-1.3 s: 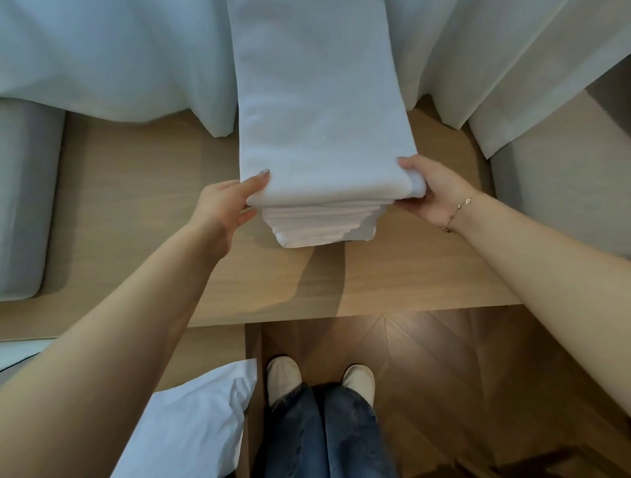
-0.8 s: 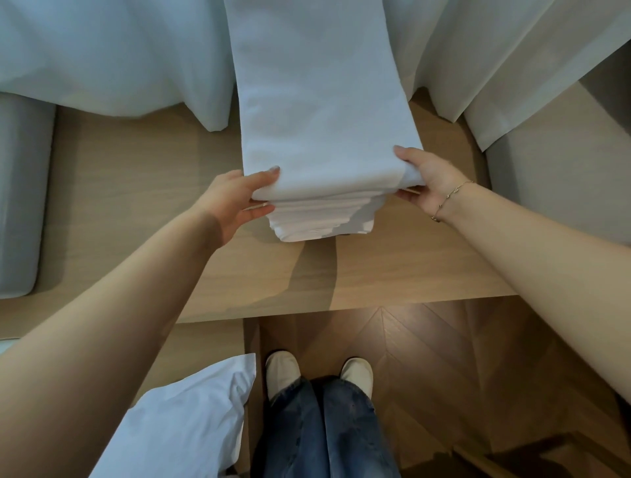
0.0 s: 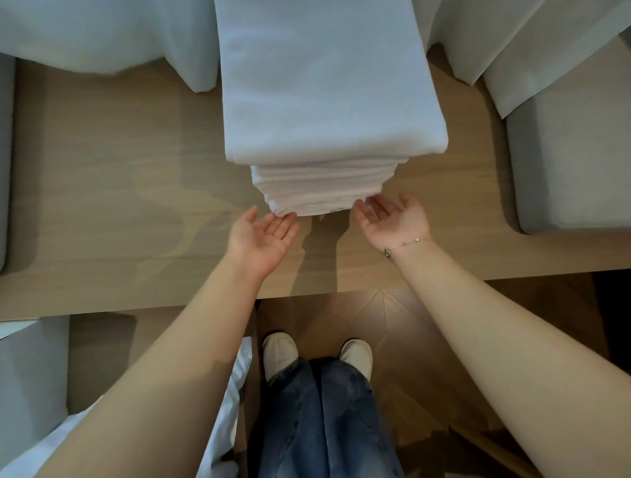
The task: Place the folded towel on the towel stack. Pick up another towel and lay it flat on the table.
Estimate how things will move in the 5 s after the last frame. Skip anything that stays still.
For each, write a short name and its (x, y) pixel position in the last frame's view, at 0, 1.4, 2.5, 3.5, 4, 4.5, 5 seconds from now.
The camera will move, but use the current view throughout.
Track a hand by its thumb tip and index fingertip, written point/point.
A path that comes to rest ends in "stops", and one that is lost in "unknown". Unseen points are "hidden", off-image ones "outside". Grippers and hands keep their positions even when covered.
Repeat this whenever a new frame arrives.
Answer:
white towel: (327, 69) (319, 12) (387, 136) hidden hidden hidden hidden
left hand: (262, 211)/(283, 217) (261, 53)/(264, 77) (348, 44)/(347, 56) unknown
right hand: (394, 192)/(368, 191) (413, 118)/(421, 120) (487, 117)/(474, 122) unknown

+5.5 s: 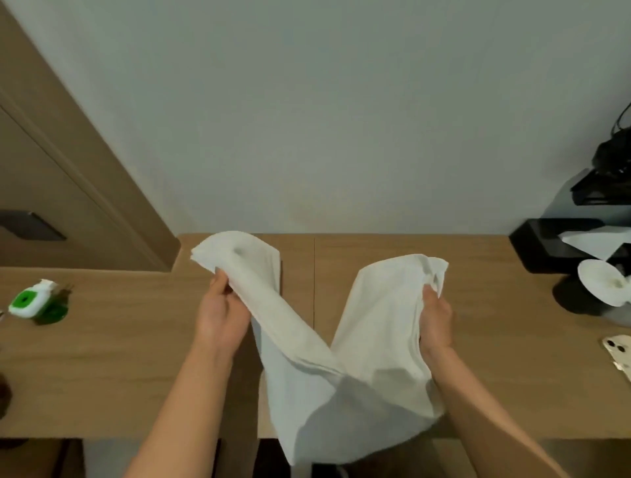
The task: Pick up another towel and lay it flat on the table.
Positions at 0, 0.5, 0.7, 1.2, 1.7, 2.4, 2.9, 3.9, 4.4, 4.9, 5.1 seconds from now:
white towel: (335, 379) (310, 286) (311, 328) (301, 340) (297, 360) (297, 351) (300, 338) (311, 312) (313, 331) (313, 339) (310, 338)
left hand: (231, 266)/(245, 259) (123, 311)/(145, 278) (149, 352)/(169, 339) (220, 388)/(232, 392) (257, 413)/(259, 431) (274, 368)/(275, 381) (260, 363)/(276, 372) (266, 278)/(267, 293) (264, 308)/(263, 310) (295, 321)/(295, 332) (354, 301)/(352, 297)
right hand: (425, 288)/(413, 287) (500, 304)/(496, 298) (480, 347)/(478, 337) (437, 376)/(435, 378) (430, 420)/(447, 429) (459, 303)/(456, 306) (456, 281)/(446, 283) (448, 269)/(448, 283) (479, 303)/(473, 302) (456, 324)/(467, 325) (413, 308)/(426, 295)

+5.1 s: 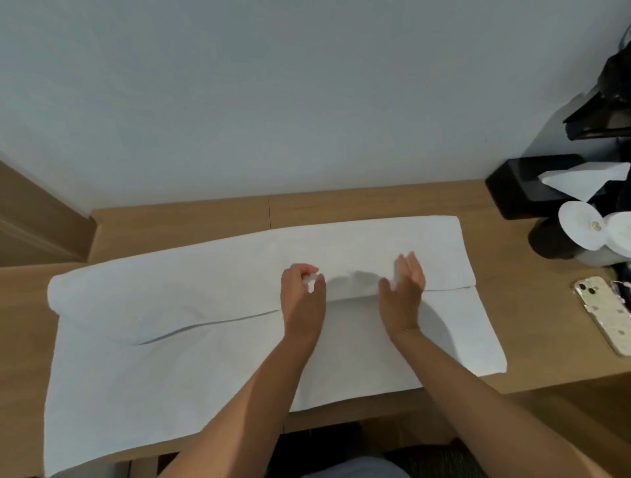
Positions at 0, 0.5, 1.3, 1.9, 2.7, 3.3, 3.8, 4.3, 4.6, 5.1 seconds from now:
white towel: (271, 323) (286, 316) (292, 313) (268, 319) (261, 318) (275, 315) (277, 317) (282, 311) (276, 304) (271, 347)
left hand: (319, 276)/(317, 272) (319, 260)/(309, 237) (106, 301)/(94, 301) (77, 295)/(48, 305) (61, 294)/(44, 298) (137, 279)/(126, 258) (288, 240)/(284, 218) (288, 246)/(276, 233) (270, 231)/(273, 224) (257, 299)/(278, 285)
right hand: (387, 275)/(400, 257) (402, 240)/(411, 217) (216, 277)/(215, 262) (212, 287)/(209, 263) (189, 278)/(197, 252) (253, 258)/(268, 233) (404, 236)/(388, 220) (415, 238)/(418, 227) (441, 224)/(441, 223) (467, 279)/(464, 274)

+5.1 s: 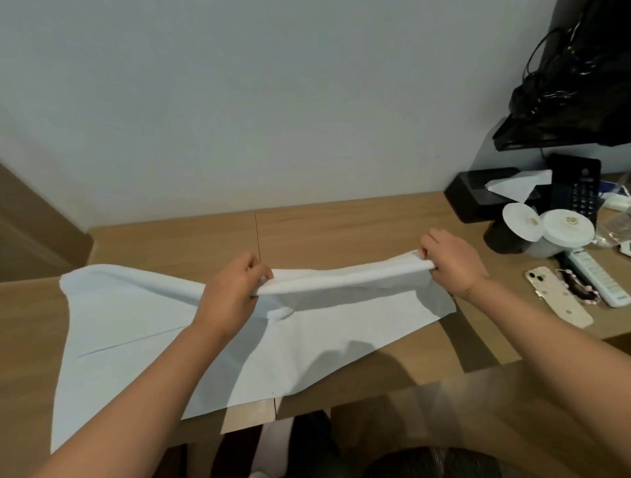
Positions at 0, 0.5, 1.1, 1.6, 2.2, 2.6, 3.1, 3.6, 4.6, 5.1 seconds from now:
white towel: (261, 335) (273, 305) (276, 304) (277, 304) (272, 307) (269, 325) (270, 288) (272, 286) (256, 290) (247, 287)
left hand: (248, 292)/(267, 278) (295, 328)/(297, 306) (305, 370)/(309, 327) (307, 380)/(308, 341) (304, 355)/(312, 347) (272, 367)/(258, 377) (281, 259)/(273, 267) (293, 260)/(284, 264) (234, 291)/(231, 273) (196, 270)/(182, 270)
right hand: (430, 267)/(425, 261) (430, 227)/(430, 223) (411, 291)/(394, 265) (434, 257)/(422, 231) (386, 363)/(377, 316) (450, 367)/(450, 374) (432, 276)/(428, 280) (429, 250)/(437, 252) (265, 289)/(270, 266) (265, 257)/(277, 264)

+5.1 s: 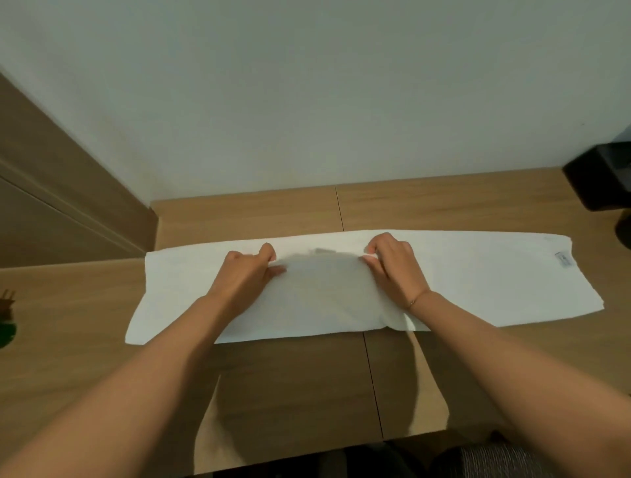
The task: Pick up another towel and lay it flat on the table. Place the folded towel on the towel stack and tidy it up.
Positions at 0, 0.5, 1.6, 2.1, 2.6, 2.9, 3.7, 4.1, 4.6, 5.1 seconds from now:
white towel: (340, 284) (344, 282) (389, 284) (340, 279) (289, 273) (251, 283) (212, 293) (216, 296) (221, 335) (239, 341)
left hand: (281, 261)/(265, 260) (250, 266)/(249, 242) (353, 257)/(351, 243) (301, 233)/(338, 245) (228, 267)/(223, 244) (170, 285)/(160, 261) (110, 299)/(101, 302) (124, 309)/(95, 309) (132, 364)/(84, 383) (159, 359)/(170, 356)
right hand: (363, 250)/(372, 257) (388, 256)/(384, 242) (555, 224)/(551, 217) (353, 310)/(348, 264) (388, 313)/(369, 260) (355, 310)/(317, 277) (329, 318)/(282, 287) (301, 328)/(280, 296) (271, 314)/(258, 308) (188, 307)/(204, 297)

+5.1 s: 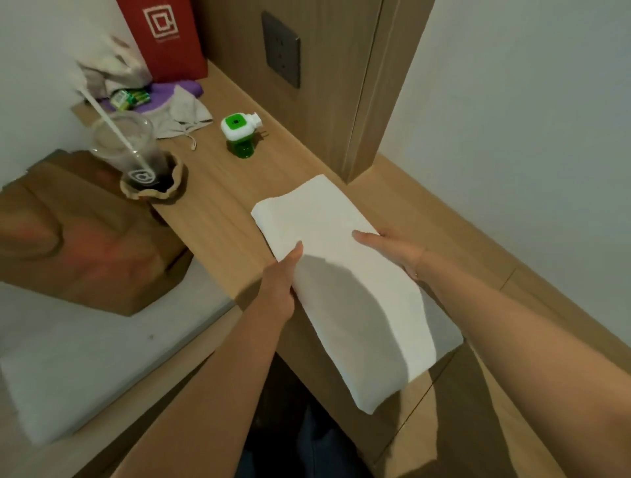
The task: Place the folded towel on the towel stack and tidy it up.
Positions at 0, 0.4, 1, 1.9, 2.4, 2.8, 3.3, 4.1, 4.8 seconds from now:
white towel: (350, 286) (206, 311) outside outside outside outside outside outside outside
left hand: (306, 243)/(305, 249) (154, 283)/(164, 267) outside outside outside outside outside outside outside
right hand: (351, 232)/(355, 237) (213, 254)/(237, 251) outside outside outside outside outside outside outside

